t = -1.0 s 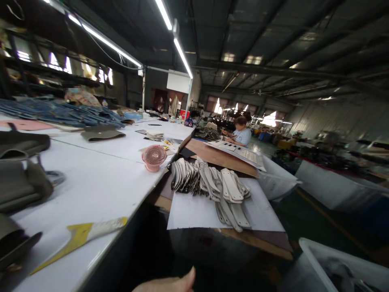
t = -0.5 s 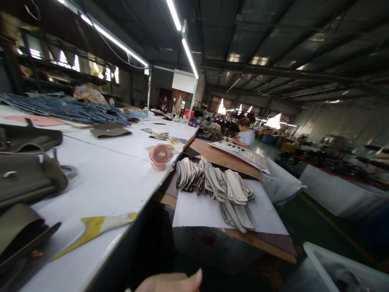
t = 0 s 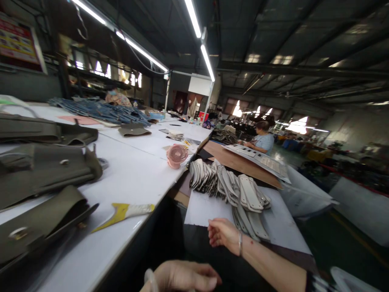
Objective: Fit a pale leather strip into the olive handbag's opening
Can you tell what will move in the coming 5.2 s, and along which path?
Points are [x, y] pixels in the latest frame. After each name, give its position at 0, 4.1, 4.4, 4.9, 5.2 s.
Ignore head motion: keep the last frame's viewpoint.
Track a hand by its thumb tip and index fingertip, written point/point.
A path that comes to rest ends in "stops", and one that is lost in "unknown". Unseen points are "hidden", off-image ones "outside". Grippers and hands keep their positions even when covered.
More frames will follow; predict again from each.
yellow scraper tool with pale handle: [123, 212] [206, 281] outside outside outside
left hand: [218, 288]/[220, 282] outside outside outside/[213, 272] outside/[212, 273]
right hand: [210, 220]/[210, 230] [213, 286]/[213, 286] outside outside outside

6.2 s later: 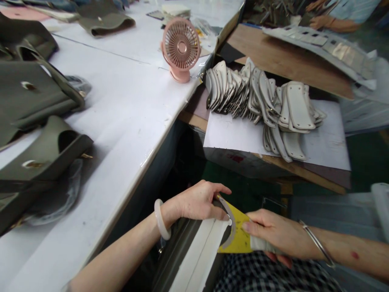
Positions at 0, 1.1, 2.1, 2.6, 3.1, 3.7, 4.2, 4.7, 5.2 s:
yellow scraper tool with pale handle: [244, 234] [223, 241] [238, 206] [207, 184] [191, 186] [189, 196] [237, 203] [219, 191] [220, 194]
olive handbag with pale leather insert: [196, 255] [189, 275] [199, 275] [197, 258] [202, 255] [204, 270] [201, 268] [203, 262] [205, 260]
left hand: [231, 221]/[232, 194] [218, 196]/[221, 192] [209, 211]/[210, 198] [208, 211]/[209, 197] [207, 212]/[215, 211] [206, 211]/[213, 210] [205, 208]/[202, 195] [202, 212]/[182, 183] [203, 210]/[201, 189]
right hand: [239, 226]/[245, 238] [222, 237]/[224, 255] [228, 208]/[215, 198] [197, 190]/[198, 202] [184, 189]/[186, 196] [202, 199]/[200, 207] [244, 207]/[247, 208] [199, 187]/[212, 177] [196, 191]/[207, 181]

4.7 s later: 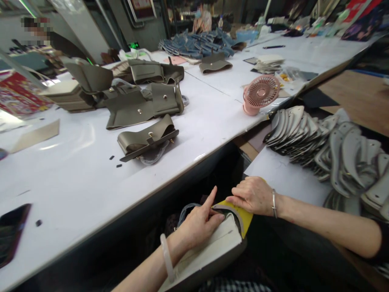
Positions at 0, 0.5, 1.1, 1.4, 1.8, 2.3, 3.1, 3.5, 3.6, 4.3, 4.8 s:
yellow scraper tool with pale handle: [243, 213] [242, 217] [242, 228] [252, 237] [243, 204] [236, 206] [185, 231] [157, 245] [150, 249] [148, 255] [152, 256]
olive handbag with pale leather insert: [205, 251] [208, 250] [203, 255] [198, 259] [200, 255] [202, 251] [210, 245] [201, 249] [196, 252] [170, 264] [172, 265]
left hand: [221, 217]/[215, 188] [223, 215]/[228, 201] [225, 219]/[231, 211] [222, 212]/[227, 212] [227, 220]/[230, 221] [225, 214]/[230, 221] [165, 237]/[169, 245] unknown
right hand: [227, 198]/[240, 200] [223, 200]/[235, 201] [226, 205]/[237, 212] [243, 210]/[250, 231] [233, 210]/[229, 208] [226, 209]/[227, 210] [170, 230]/[186, 221] [138, 248]/[154, 236] [128, 259]/[146, 242] [119, 280]/[139, 253] [122, 280]/[141, 254]

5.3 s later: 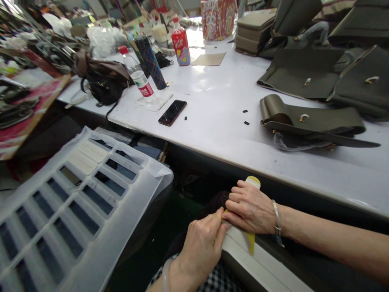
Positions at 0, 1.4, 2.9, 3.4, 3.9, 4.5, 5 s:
yellow scraper tool with pale handle: [250, 233] [231, 211] [218, 273] [223, 264] [222, 260] [230, 262] [235, 262]
olive handbag with pale leather insert: [267, 266] [270, 272] hidden hidden [288, 283] [299, 288] [293, 275]
left hand: [227, 224]/[229, 212] [226, 221]/[236, 224] unknown
right hand: [223, 213]/[235, 213] [224, 216]/[217, 204] [210, 253]/[199, 241] [215, 245]/[196, 242] [218, 244]/[195, 255] [219, 243]/[197, 254] [219, 244]/[203, 274]

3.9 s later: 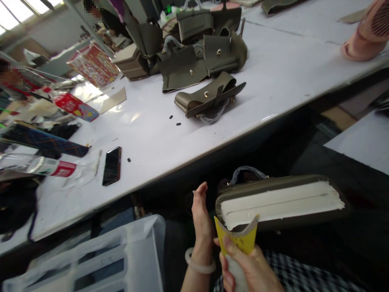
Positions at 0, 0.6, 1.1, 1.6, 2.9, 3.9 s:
yellow scraper tool with pale handle: [236, 243] [243, 238] [248, 232] [268, 246] [257, 92] [283, 87]
olive handbag with pale leather insert: [281, 204] [285, 201] [277, 196] [296, 207] [283, 206] [270, 209]
right hand: [226, 234]/[222, 266] [225, 233]/[223, 262] [227, 233]/[240, 272] [251, 242]/[246, 267] [256, 93]/[260, 102] [338, 178]/[312, 174]

